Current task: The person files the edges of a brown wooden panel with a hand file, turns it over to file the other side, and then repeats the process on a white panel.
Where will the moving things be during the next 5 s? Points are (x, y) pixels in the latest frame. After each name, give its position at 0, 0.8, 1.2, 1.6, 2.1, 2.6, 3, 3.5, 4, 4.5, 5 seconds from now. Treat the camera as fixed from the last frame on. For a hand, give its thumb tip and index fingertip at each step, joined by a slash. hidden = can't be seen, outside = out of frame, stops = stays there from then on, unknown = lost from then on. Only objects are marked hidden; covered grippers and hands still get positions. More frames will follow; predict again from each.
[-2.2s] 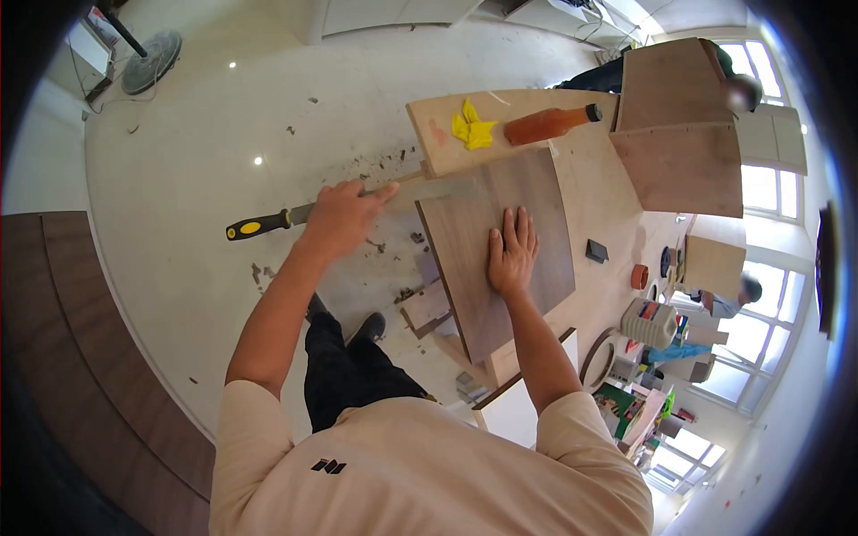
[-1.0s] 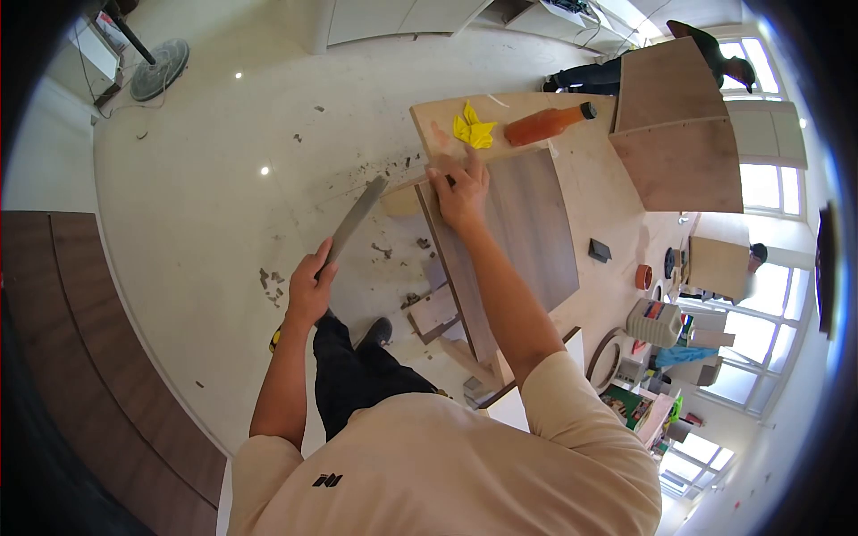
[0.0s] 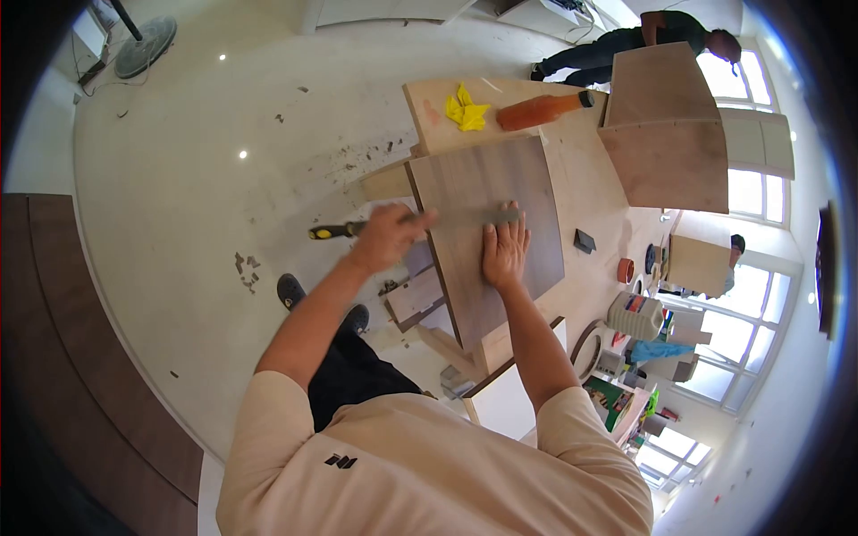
metal hand file with black and yellow handle: (416, 220) (318, 288) (345, 244) (366, 215) (422, 250) (414, 256) (425, 283) (305, 320) (371, 271) (426, 332) (290, 380)
left hand: (417, 237)/(436, 217) (317, 306)/(311, 285) (347, 258)/(342, 232) (368, 225)/(368, 199) (419, 263)/(437, 245) (412, 264)/(431, 247) (426, 294)/(446, 275) (308, 337)/(298, 318) (369, 283)/(370, 262) (427, 342)/(447, 326) (293, 397)/(286, 379)
right hand: (486, 229)/(505, 206) (408, 187)/(426, 152) (409, 177)/(433, 146) (431, 240)/(453, 193) (484, 255)/(507, 222) (488, 270)/(510, 232) (469, 276)/(494, 230) (410, 201)/(444, 149) (454, 247)/(483, 201) (481, 275)/(509, 240) (430, 284)/(442, 241)

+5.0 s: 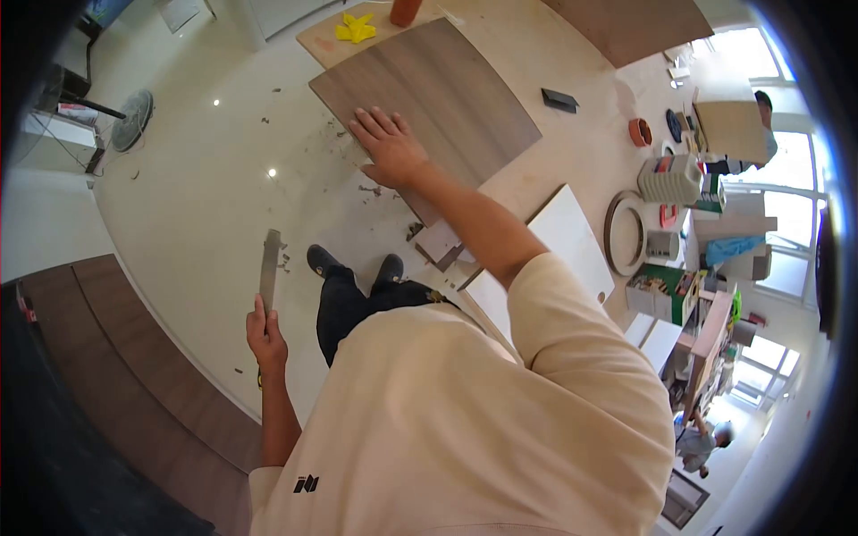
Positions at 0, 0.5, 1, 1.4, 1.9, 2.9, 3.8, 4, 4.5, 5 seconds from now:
metal hand file with black and yellow handle: (267, 297) (255, 274) (226, 170) (253, 143) (274, 151) (289, 161) (287, 143) (296, 130) (293, 126) (279, 131)
left hand: (274, 315)/(260, 295) (261, 294)/(247, 275) (217, 183)/(227, 169) (243, 151)/(256, 141) (268, 162)/(273, 146) (285, 176)/(286, 160) (291, 155)/(283, 136) (300, 142)/(292, 124) (293, 140)/(287, 122) (278, 143)/(280, 123)
right hand: (360, 169)/(352, 125) (397, 190)/(382, 143) (314, 71)/(317, 66) (309, 93)/(309, 86) (322, 98)/(327, 72) (348, 81)/(369, 52) unknown

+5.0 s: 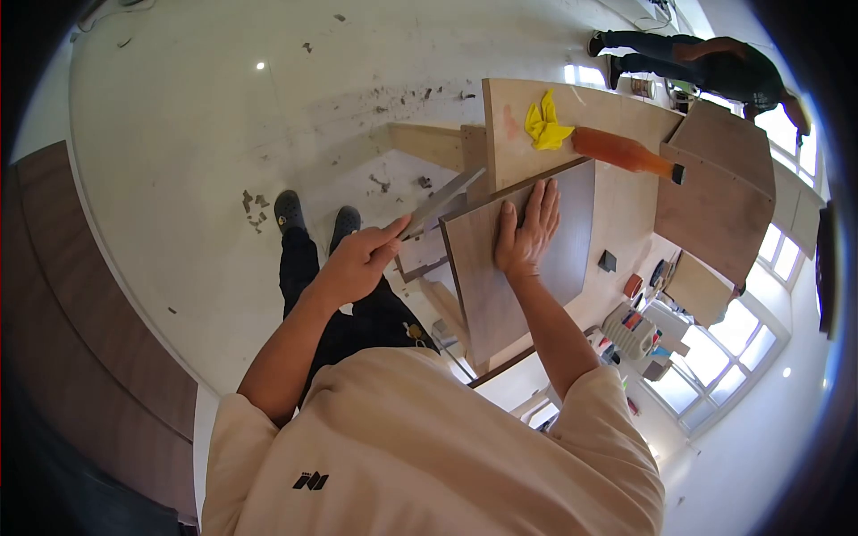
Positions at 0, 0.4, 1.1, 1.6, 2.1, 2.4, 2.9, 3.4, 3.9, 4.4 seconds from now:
metal hand file with black and yellow handle: (406, 230) (409, 224) (430, 254) (321, 244) (341, 258) (377, 256) (392, 236) (390, 228) (399, 242) (433, 255)
left hand: (400, 249)/(412, 217) (403, 238)/(417, 210) (412, 270)/(431, 237) (318, 261)/(318, 230) (333, 275)/(338, 245) (365, 271)/(375, 242) (384, 253)/(399, 225) (384, 239)/(397, 215) (397, 259)/(398, 228) (435, 270)/(426, 240)
right hand: (505, 206)/(543, 181) (506, 207)/(543, 181) (507, 207)/(536, 183) (437, 232)/(440, 232) (436, 234)/(439, 224) (502, 224)/(517, 202) stops

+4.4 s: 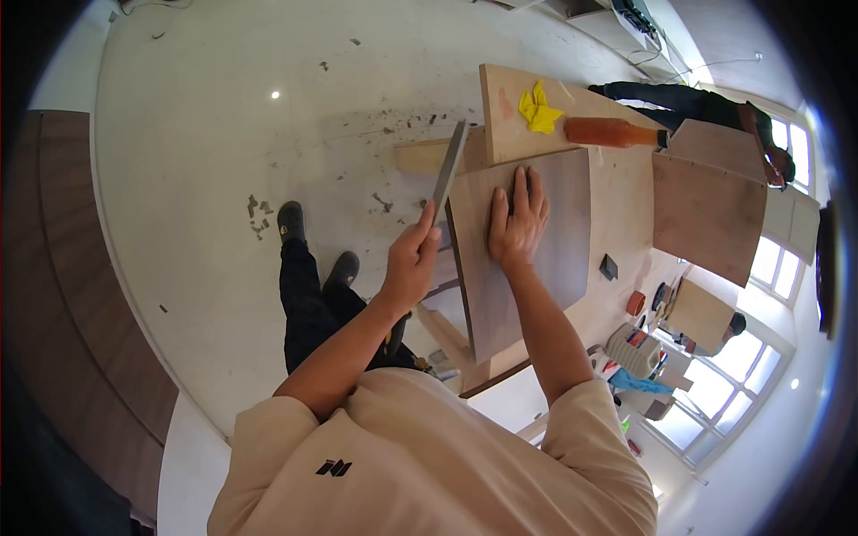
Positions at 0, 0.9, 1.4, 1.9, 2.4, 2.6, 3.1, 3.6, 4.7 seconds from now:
metal hand file with black and yellow handle: (433, 217) (424, 195) (437, 185) (284, 197) (322, 195) (326, 198) (384, 208) (396, 194) (400, 213)
left hand: (434, 233)/(426, 202) (416, 207)/(424, 183) (423, 192)/(440, 175) (274, 211)/(282, 193) (313, 206)/(318, 189) (319, 206)/(325, 190) (374, 218)/(385, 195) (390, 202)/(397, 182) (398, 220)/(402, 197)
right hand: (499, 195)/(521, 171) (499, 192)/(521, 168) (500, 193)/(522, 168) (446, 194)/(449, 171) (451, 189)/(455, 175) (449, 194)/(451, 177) (511, 166)/(536, 149) stops

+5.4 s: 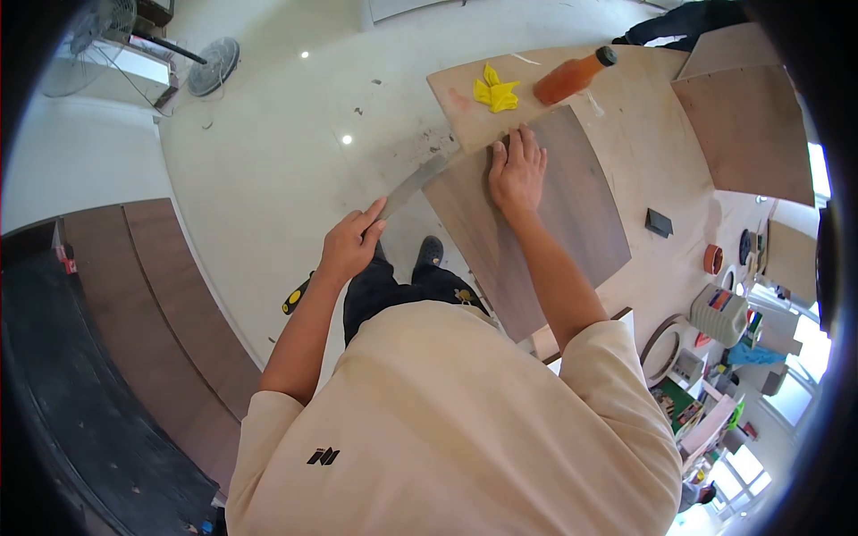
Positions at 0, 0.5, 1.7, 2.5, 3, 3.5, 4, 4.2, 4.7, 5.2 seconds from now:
metal hand file with black and yellow handle: (382, 214) (382, 226) (348, 172) (361, 86) (375, 70) (350, 125) (349, 117) (354, 101) (402, 111) (489, 370)
brown wood-grain panel with white reverse side: (530, 218) (530, 218) (530, 218) (551, 228) (675, 345) (659, 288) (599, 243) (573, 242) (555, 235) (557, 235)
left hand: (381, 225)/(381, 200) (378, 234)/(386, 210) (333, 179)/(351, 157) (353, 91)/(374, 79) (363, 72)/(385, 65) (336, 131)/(357, 119) (334, 123)/(359, 110) (342, 104)/(367, 95) (392, 109)/(421, 106) (483, 329)/(526, 333)
right hand: (499, 146)/(513, 129) (504, 145)/(524, 130) (486, 336)/(502, 346) (535, 291)/(540, 284) (675, 448)/(696, 443) (678, 320)/(686, 308) (576, 267)/(589, 261) (531, 262)/(543, 254) (491, 255)/(525, 258) (484, 363)/(491, 343)

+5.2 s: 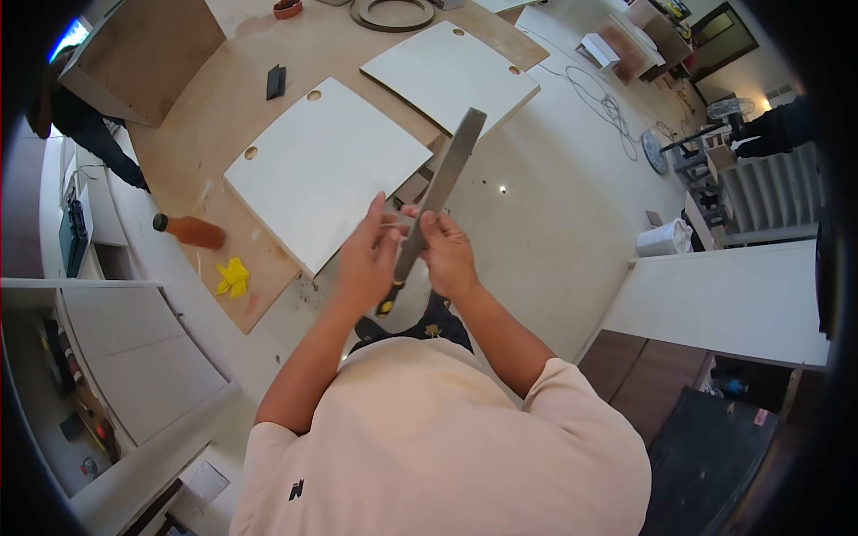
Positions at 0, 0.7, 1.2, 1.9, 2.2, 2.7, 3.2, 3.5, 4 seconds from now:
metal hand file with black and yellow handle: (430, 208) (449, 192) (435, 165) (371, 250) (364, 296) (339, 282) (327, 262) (332, 299) (330, 266)
left hand: (392, 233)/(381, 194) (365, 167)/(338, 148) (362, 172)/(339, 151) (301, 198)/(296, 174) (292, 197)/(291, 176) (288, 201)/(291, 180) stops
right hand: (426, 214)/(409, 214) (448, 207)/(442, 187) (437, 183)/(432, 164) (371, 264)/(364, 243) (363, 311)/(357, 291) (339, 297)/(335, 278) (328, 282)/(325, 262) (330, 311)/(327, 293) (330, 283)/(327, 263)

